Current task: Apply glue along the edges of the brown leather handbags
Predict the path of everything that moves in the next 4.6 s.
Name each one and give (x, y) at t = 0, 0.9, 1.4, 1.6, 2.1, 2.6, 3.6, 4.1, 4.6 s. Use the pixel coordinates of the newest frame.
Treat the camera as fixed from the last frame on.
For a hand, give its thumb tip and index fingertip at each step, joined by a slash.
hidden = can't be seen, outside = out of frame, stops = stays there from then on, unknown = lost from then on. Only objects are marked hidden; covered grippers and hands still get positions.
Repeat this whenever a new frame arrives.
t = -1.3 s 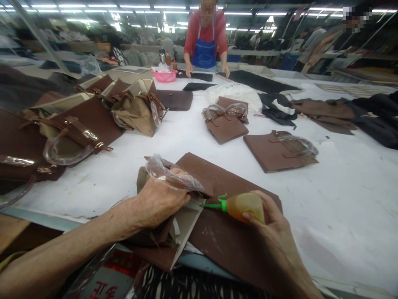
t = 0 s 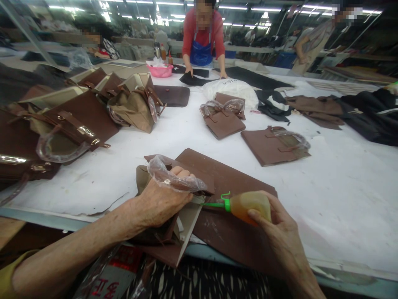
glue squeeze bottle with green nozzle: (249, 207) (246, 221) (246, 237) (247, 245) (249, 247) (245, 250) (246, 258) (252, 248) (244, 211)
brown leather handbag with wrapped handles: (168, 215) (167, 217) (167, 218) (167, 218) (167, 216) (165, 215) (166, 215) (166, 214) (166, 205)
left hand: (187, 190)/(189, 192) (187, 193)/(189, 193) (188, 193)/(188, 192) (189, 193)/(189, 192) (190, 192)/(194, 188) (189, 193)/(194, 189) (188, 192)/(193, 189) (189, 189)/(194, 186) (190, 181)/(185, 183)
right hand: (250, 206)/(255, 193) (246, 221)/(250, 204) (245, 240)/(248, 215) (246, 248)/(249, 220) (251, 245)/(249, 224) (248, 248)/(245, 230) (249, 256)/(246, 234) (251, 249)/(259, 224) (245, 214)/(254, 199)

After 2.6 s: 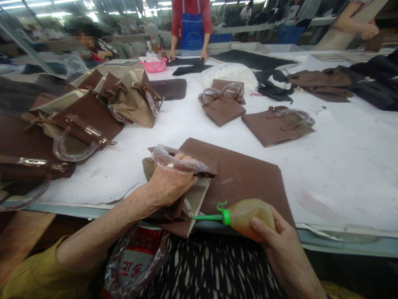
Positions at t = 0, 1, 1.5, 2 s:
glue squeeze bottle with green nozzle: (249, 219) (251, 225) (255, 215) (247, 187)
brown leather handbag with wrapped handles: (173, 195) (174, 195) (174, 194) (174, 186)
left hand: (194, 175)/(198, 171) (192, 174)/(197, 172) (193, 171)/(198, 169) (194, 164)/(189, 167)
right hand: (252, 217)/(250, 204) (252, 222)/(250, 207) (253, 215)/(262, 196) (247, 189)/(257, 176)

